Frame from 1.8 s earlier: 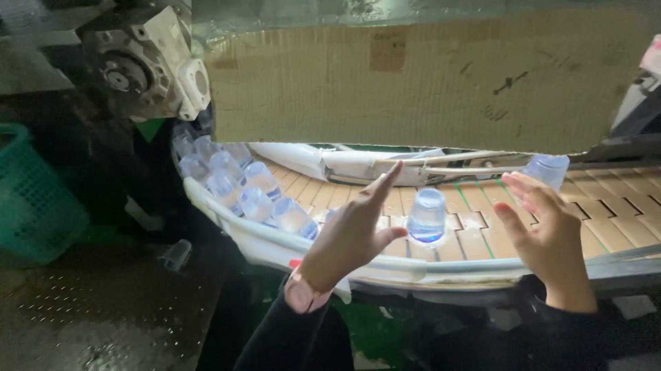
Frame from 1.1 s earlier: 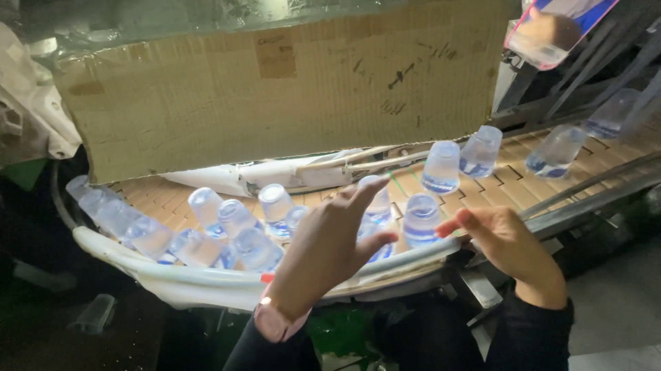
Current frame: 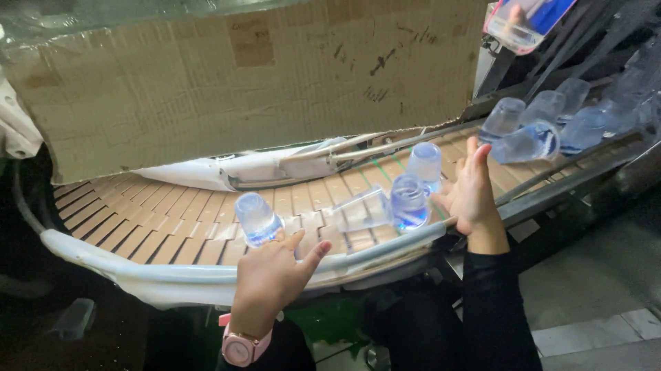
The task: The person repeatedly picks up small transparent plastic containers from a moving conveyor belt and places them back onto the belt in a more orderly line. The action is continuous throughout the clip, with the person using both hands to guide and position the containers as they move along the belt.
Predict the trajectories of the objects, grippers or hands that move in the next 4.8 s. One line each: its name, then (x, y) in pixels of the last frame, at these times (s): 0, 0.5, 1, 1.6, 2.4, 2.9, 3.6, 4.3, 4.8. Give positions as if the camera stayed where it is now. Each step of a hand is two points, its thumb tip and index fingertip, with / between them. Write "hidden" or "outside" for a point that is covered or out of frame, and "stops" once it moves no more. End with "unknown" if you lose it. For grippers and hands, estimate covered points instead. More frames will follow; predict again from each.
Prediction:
clear plastic water cup: (364, 211) (364, 211) (393, 171) (444, 157) hidden hidden hidden hidden hidden
clear plastic water cup: hidden hidden hidden hidden hidden hidden (374, 210) (397, 188) (407, 174)
clear plastic water cup: hidden hidden hidden hidden hidden hidden hidden (358, 190) (323, 158)
left hand: (327, 243)/(302, 234) (329, 245)/(304, 223) (328, 249)/(305, 228) (237, 246)/(194, 202) (250, 238)/(257, 207) (231, 253)/(240, 220) (339, 221)/(327, 180) (359, 225)/(351, 166) (341, 188)/(369, 162)
right hand: (496, 148)/(478, 137) (437, 155)/(444, 138) (387, 195)/(404, 158) (420, 147)/(440, 138) (417, 160)/(392, 185) (522, 144)/(531, 122) (508, 151)/(502, 132) (397, 183)/(408, 119) (397, 178)/(420, 151)

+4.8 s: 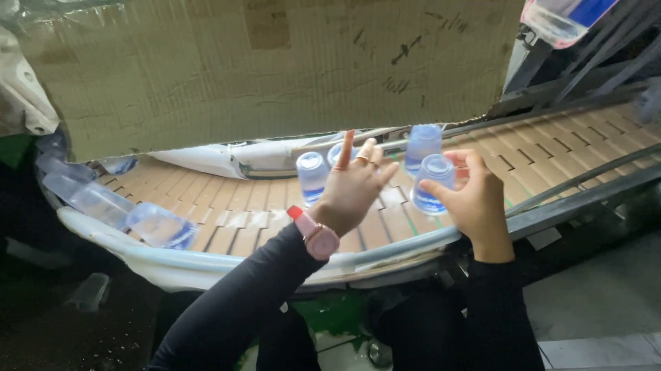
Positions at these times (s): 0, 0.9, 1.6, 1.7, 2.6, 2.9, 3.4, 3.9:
clear plastic water cup: hidden hidden hidden hidden (366, 199) (398, 177) (408, 173) (456, 136)
clear plastic water cup: hidden hidden hidden hidden (344, 226) (386, 212) (318, 187) (417, 147)
left hand: (362, 193)/(392, 168) (294, 280)/(292, 249) (291, 276)/(286, 252) (298, 276)/(293, 246) (334, 239)/(343, 201) (380, 234)/(377, 201) (318, 178)/(324, 168) (251, 227)/(208, 190)
right hand: (422, 186)/(449, 159) (502, 176)/(463, 141) (558, 172)/(566, 141) (547, 173)/(560, 147) (388, 205)/(414, 187) (405, 185)/(431, 169) (416, 181)/(441, 148) (411, 172)/(425, 145)

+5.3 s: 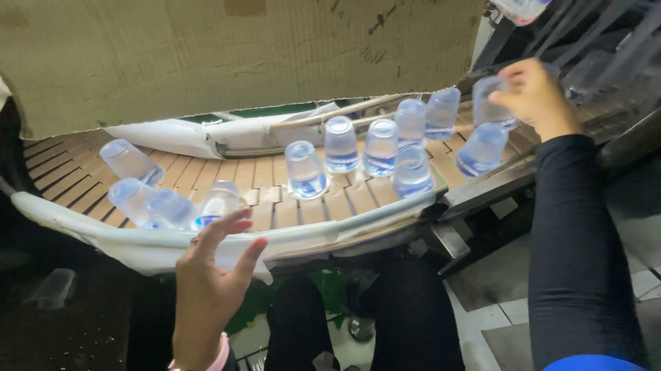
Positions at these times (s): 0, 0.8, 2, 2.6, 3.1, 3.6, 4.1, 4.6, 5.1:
left hand: (265, 242)/(245, 212) (304, 204)/(289, 191) (261, 192)/(238, 174) (246, 193)/(216, 170) (250, 191)/(220, 165) (259, 183)/(253, 173) (336, 190)/(319, 193) (343, 192)/(323, 189) (348, 199)/(328, 192)
right hand: (494, 98)/(505, 75) (481, 109)/(464, 103) (429, 125)/(453, 109) (476, 131)/(429, 131) unknown

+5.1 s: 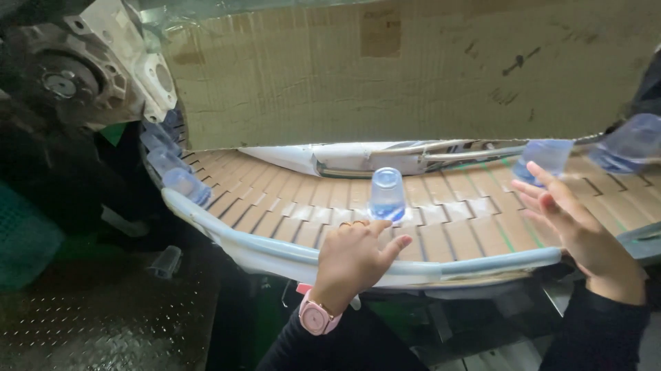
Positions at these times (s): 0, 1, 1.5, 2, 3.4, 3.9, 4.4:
clear plastic water cup: hidden hidden hidden hidden (331, 189) (442, 182) hidden
left hand: (409, 238)/(388, 224) (405, 226)/(407, 163) (350, 248)/(338, 204) (341, 233)/(306, 191) (316, 192)/(329, 152) (324, 229)/(306, 178) (341, 198)/(355, 161)
right hand: (546, 199)/(532, 168) (475, 215)/(466, 197) (553, 223)/(530, 163) (556, 212)/(578, 159) (529, 165)/(539, 147) (504, 191)/(499, 164) (498, 203)/(501, 168)

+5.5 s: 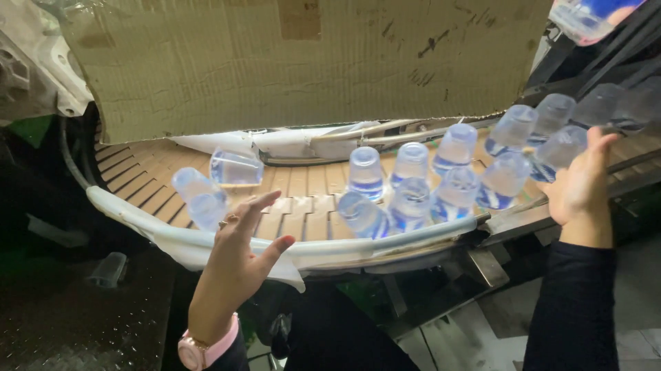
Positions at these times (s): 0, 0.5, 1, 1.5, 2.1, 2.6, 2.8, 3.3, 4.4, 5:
clear plastic water cup: (210, 209) (340, 220) (281, 198) (298, 179) (401, 146) (401, 146) hidden hidden hidden hidden
clear plastic water cup: hidden hidden hidden hidden (248, 212) (437, 192) (524, 110) hidden hidden hidden
left hand: (291, 239)/(278, 197) (346, 221)/(341, 200) (291, 201)/(293, 164) (291, 189)/(291, 150) (164, 188)/(158, 155) (366, 207)/(367, 147) (330, 234)/(322, 172) (309, 240)/(300, 192) (324, 230)/(318, 214) (332, 229)/(327, 214)
right hand: (621, 139)/(598, 125) (520, 137)/(493, 125) (437, 219)/(429, 189) (455, 185)/(457, 173) (473, 165)/(472, 146) (430, 196)/(421, 170) (478, 153)/(483, 128) (500, 167)/(490, 141) (521, 144)/(517, 124) (451, 156)/(440, 138)

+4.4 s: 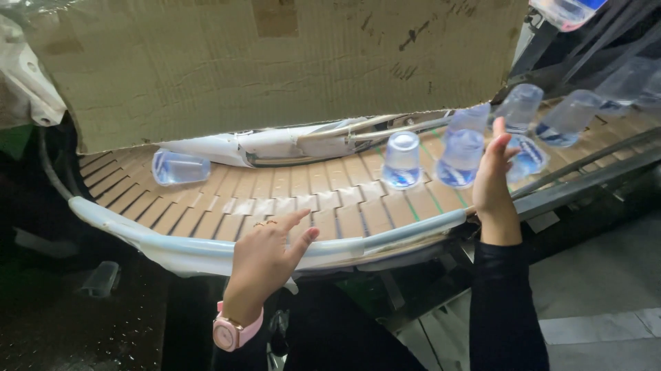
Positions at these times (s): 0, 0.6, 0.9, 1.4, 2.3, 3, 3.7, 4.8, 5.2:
clear plastic water cup: (182, 168) (182, 168) (399, 146) (431, 135) hidden hidden hidden hidden hidden
clear plastic water cup: hidden hidden hidden hidden hidden (403, 187) (403, 187) (380, 152) (449, 115)
left hand: (315, 232)/(309, 216) (323, 232)/(318, 215) (320, 233)/(315, 215) (241, 230)/(203, 182) (288, 234)/(277, 187) (301, 234)/(291, 192) (356, 219)/(351, 167) (381, 165)/(386, 128) (356, 178)/(349, 132)
right hand: (507, 137)/(503, 116) (438, 152)/(428, 133) (407, 141)/(432, 131) (393, 200)/(387, 154) (491, 127)/(496, 105) (608, 119)/(600, 104) (407, 170)/(416, 143) (408, 166)/(422, 142) (447, 141)/(445, 129)

